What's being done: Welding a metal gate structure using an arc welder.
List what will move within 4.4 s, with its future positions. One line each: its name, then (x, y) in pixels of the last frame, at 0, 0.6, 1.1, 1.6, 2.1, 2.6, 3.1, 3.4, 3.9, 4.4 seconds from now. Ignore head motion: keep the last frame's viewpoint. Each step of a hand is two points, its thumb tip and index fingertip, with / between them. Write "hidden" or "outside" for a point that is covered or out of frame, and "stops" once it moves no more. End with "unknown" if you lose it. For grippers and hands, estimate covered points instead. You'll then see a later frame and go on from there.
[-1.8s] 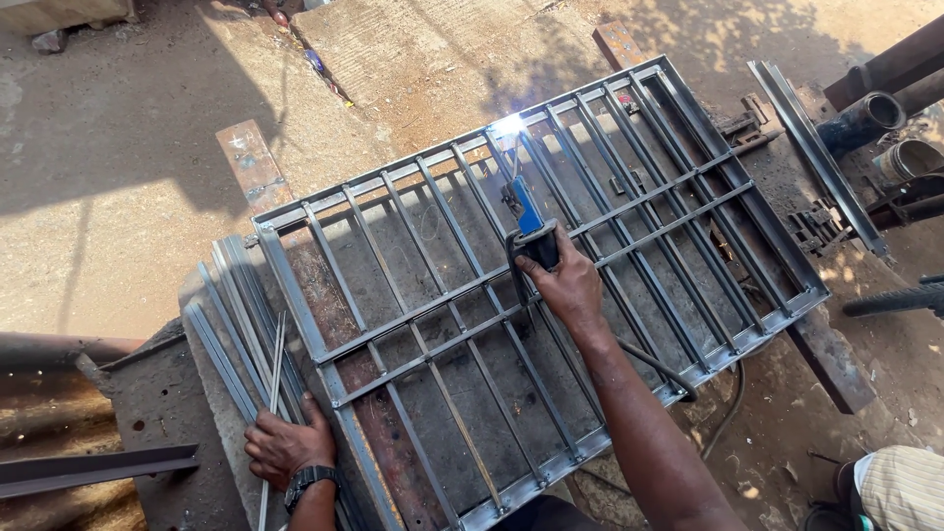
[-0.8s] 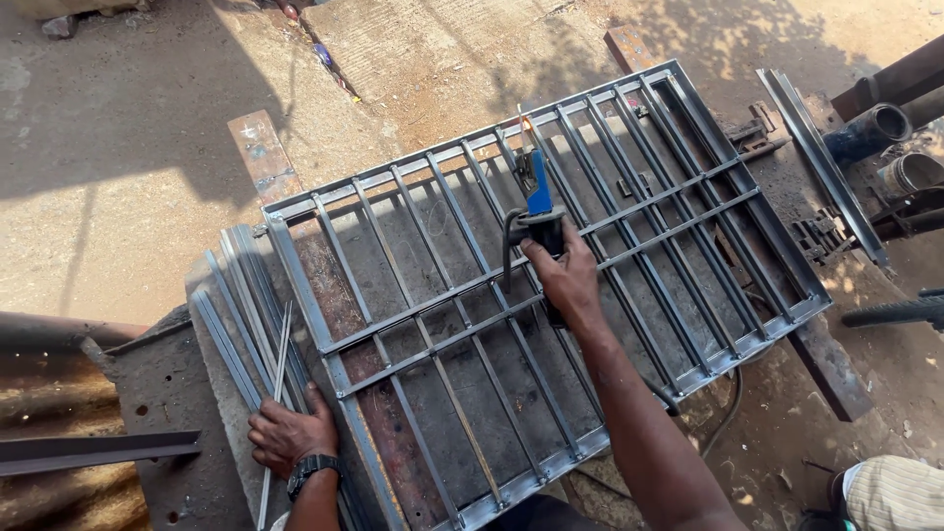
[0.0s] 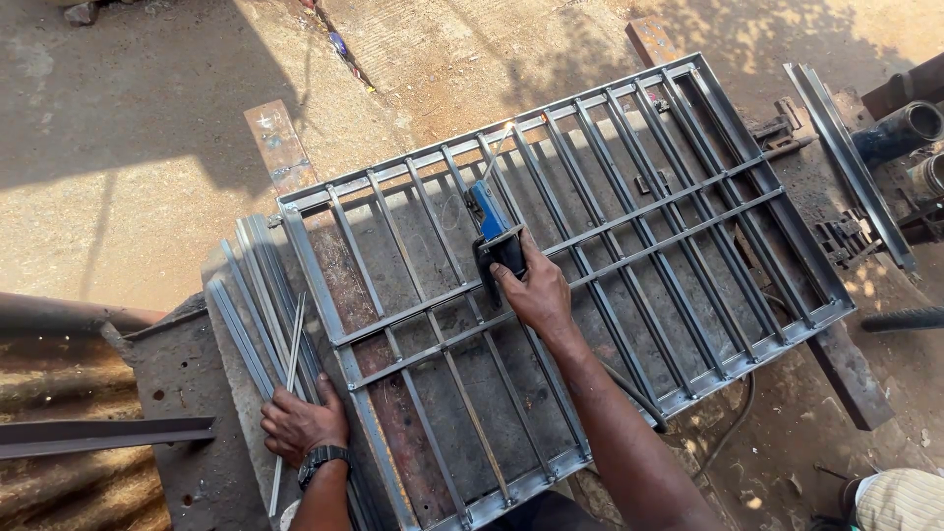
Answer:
blue and black electrode holder: (499, 245) (504, 243) (501, 245) (501, 248) (502, 245) (506, 242) (507, 243) (506, 242) (478, 264) (482, 258)
right hand: (495, 267)/(528, 229) (498, 266)/(530, 232) (496, 271)/(531, 231) (496, 273)/(530, 237) (496, 271)/(531, 233) (499, 267)/(531, 232) (498, 268)/(531, 233) (495, 267)/(528, 231) (476, 287)/(504, 241) (478, 283)/(508, 243)

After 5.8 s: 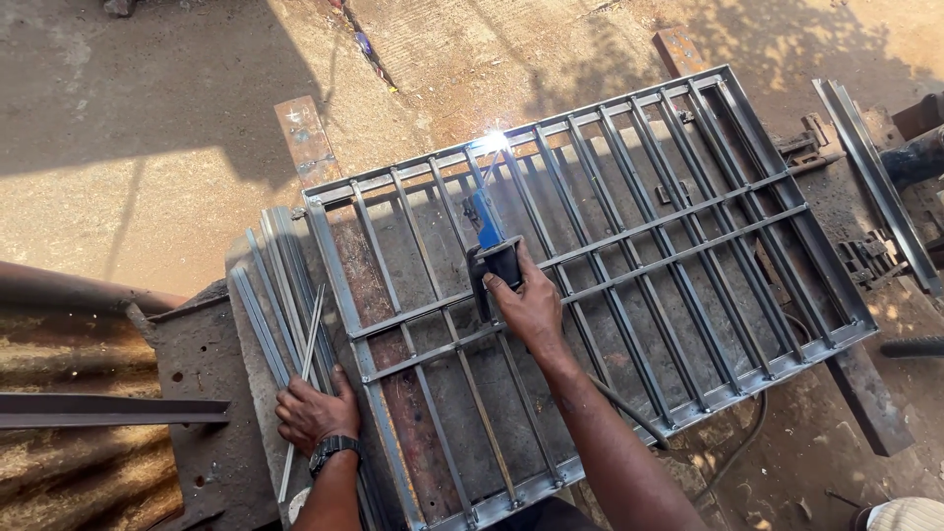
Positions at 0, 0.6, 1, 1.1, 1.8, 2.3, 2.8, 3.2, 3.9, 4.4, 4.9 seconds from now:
blue and black electrode holder: (497, 254) (501, 248) (467, 250) (445, 261) (444, 265) (439, 266) (435, 264) (437, 260) (432, 257) (427, 251) (398, 273)
right hand: (488, 278)/(525, 240) (491, 273)/(517, 239) (458, 280)/(473, 244) (440, 288)/(460, 249) (435, 290)/(472, 247) (430, 292)/(465, 246) (427, 292)/(452, 260) (428, 286)/(446, 261) (421, 284)/(455, 247) (412, 275)/(440, 243) (390, 306)/(421, 266)

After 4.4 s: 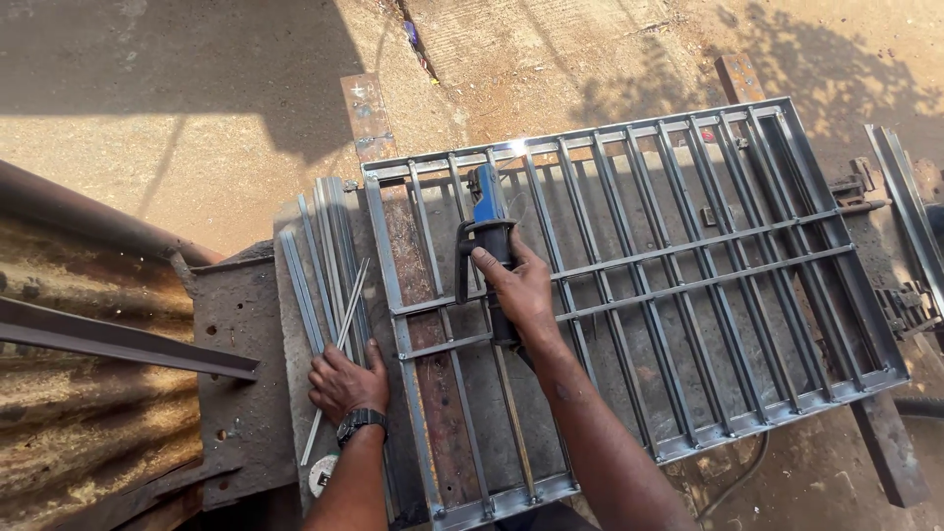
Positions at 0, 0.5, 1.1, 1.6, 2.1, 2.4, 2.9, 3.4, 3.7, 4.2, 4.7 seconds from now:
blue and black electrode holder: (491, 233) (458, 250) (460, 253) (461, 252) (463, 252) (462, 252) (461, 252) (465, 254) (398, 260) (407, 261) (410, 263)
right hand: (476, 253)/(503, 228) (447, 281)/(478, 248) (450, 282)/(478, 250) (452, 281)/(480, 249) (452, 281)/(472, 256) (453, 281)/(482, 249) (452, 280)/(483, 246) (454, 277)/(472, 247) (396, 289)/(422, 248) (404, 291)/(436, 250) (404, 290)/(437, 250)

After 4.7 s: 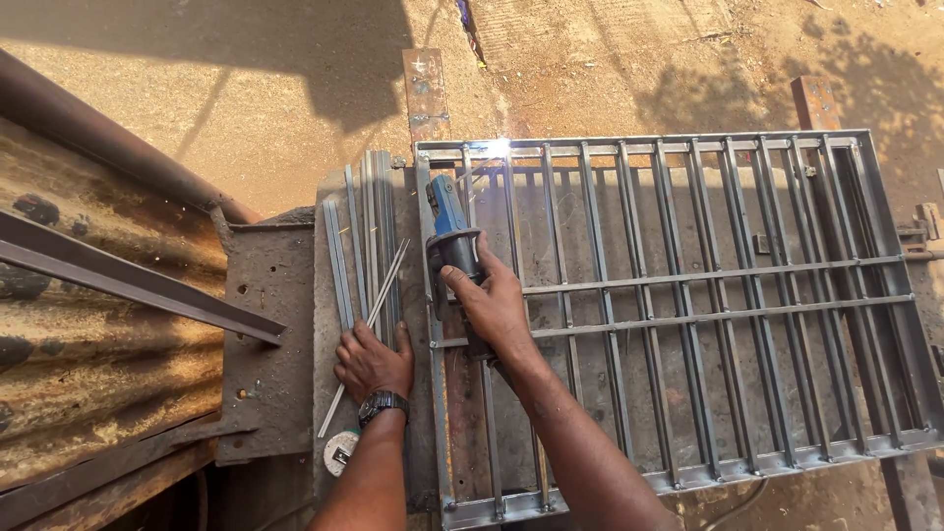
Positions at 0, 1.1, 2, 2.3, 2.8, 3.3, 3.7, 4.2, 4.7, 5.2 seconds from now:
blue and black electrode holder: (456, 245) (458, 243) (465, 239) (465, 240) (420, 254) (427, 247) stops
right hand: (447, 271)/(484, 236) (451, 267)/(486, 235) (456, 264)/(489, 234) (456, 264)/(489, 233) (420, 282)/(453, 238) (422, 276)/(457, 236) stops

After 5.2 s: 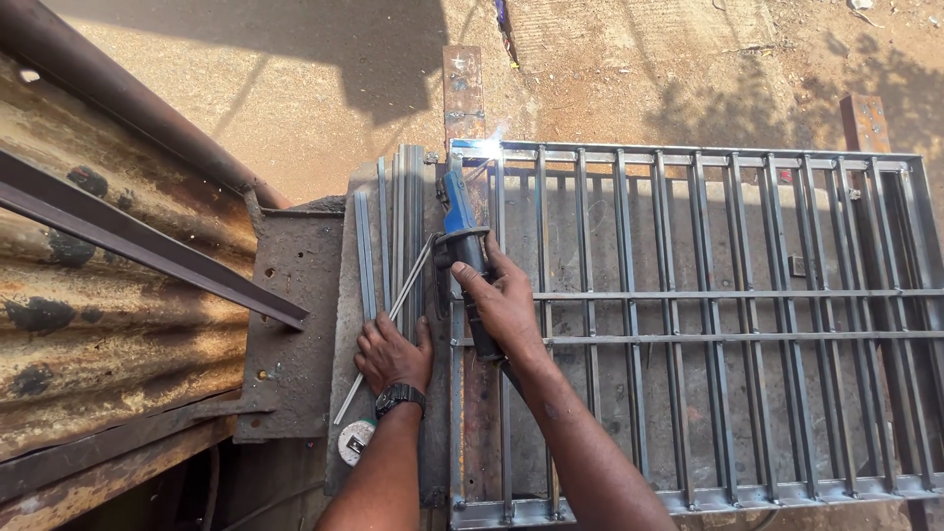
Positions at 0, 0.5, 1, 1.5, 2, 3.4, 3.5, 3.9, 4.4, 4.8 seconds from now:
blue and black electrode holder: (465, 242) (467, 240) (536, 474) outside outside outside outside outside outside outside
bunch of spare welding rods: (383, 294) (392, 333) (399, 369) outside outside outside outside outside outside outside
left hand: (421, 319)/(384, 317) (416, 320)/(378, 316) (417, 321)/(377, 315) outside outside outside outside outside outside outside
right hand: (458, 267)/(491, 235) (458, 272)/(493, 233) outside/(558, 463) outside outside outside outside outside outside outside

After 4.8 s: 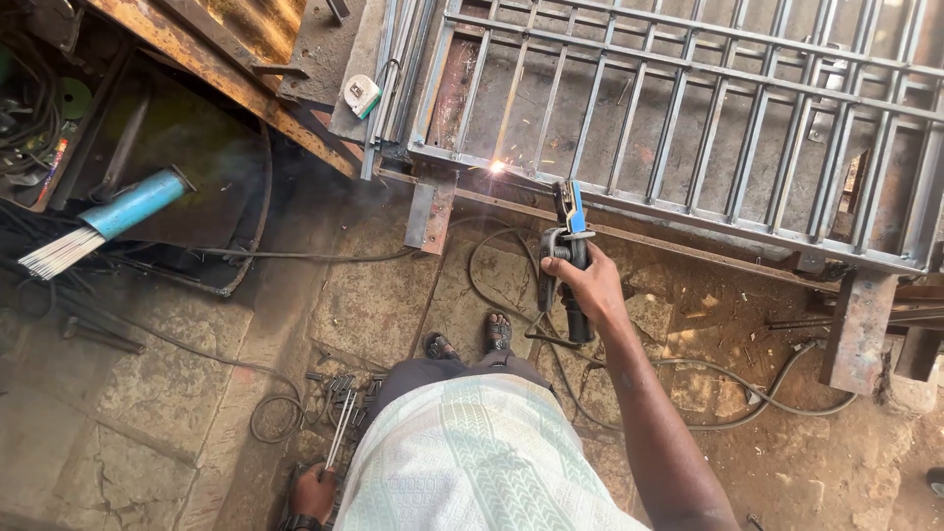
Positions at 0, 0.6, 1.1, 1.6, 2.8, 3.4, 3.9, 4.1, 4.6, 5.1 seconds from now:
blue and black electrode holder: (574, 242) (582, 237) (599, 280) (595, 278) (607, 272) (617, 265) (625, 260) (628, 256) (627, 257) (637, 287)
bunch of spare welding rods: (341, 431) (339, 423) (325, 399) (327, 402) (329, 399) (334, 398) (339, 400) stops
left hand: (333, 465)/(328, 465) (330, 459)/(327, 461) (320, 434)/(315, 434) (327, 441)/(316, 441) (329, 438)/(321, 435) (327, 433)/(322, 428) (331, 434)/(325, 430) (332, 437)/(326, 433) (337, 440)/(331, 437) (339, 441)/(327, 441)
right hand: (548, 266)/(564, 256) (564, 255)/(571, 249) (564, 292)/(585, 282) (557, 295)/(585, 281) (577, 290)/(593, 283) (593, 283)/(602, 276) (603, 278)/(611, 274) (608, 274)/(616, 272) (604, 279)/(614, 273) (604, 303)/(623, 293)

